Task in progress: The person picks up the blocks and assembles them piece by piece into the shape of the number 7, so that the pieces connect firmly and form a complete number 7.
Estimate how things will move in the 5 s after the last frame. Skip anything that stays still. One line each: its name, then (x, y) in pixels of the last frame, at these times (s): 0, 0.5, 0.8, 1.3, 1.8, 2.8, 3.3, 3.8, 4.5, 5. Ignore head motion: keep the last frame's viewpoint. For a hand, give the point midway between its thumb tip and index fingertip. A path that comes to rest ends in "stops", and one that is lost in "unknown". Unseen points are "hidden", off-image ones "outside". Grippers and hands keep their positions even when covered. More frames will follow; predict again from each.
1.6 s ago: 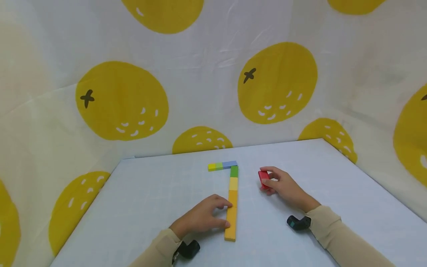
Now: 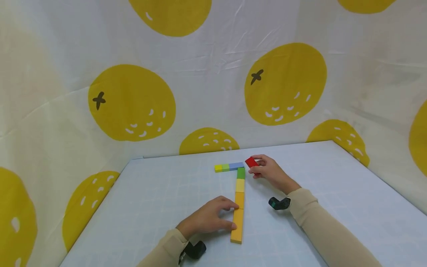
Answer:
red rectangular block: (252, 164) (245, 162) (241, 161) (235, 158) (230, 157) (217, 158) (212, 159) (209, 160) (207, 162) (204, 164)
right hand: (250, 164) (242, 162) (239, 161) (233, 160) (227, 160) (217, 160) (212, 160) (210, 162) (209, 164) (205, 166)

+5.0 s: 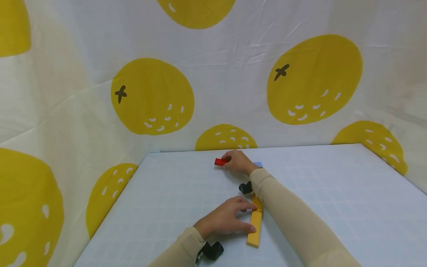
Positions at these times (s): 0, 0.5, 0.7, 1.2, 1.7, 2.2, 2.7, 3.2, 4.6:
right hand: (222, 164) (222, 168) (222, 168) (226, 168) (229, 168) (229, 169) (229, 168) (237, 159) (270, 170)

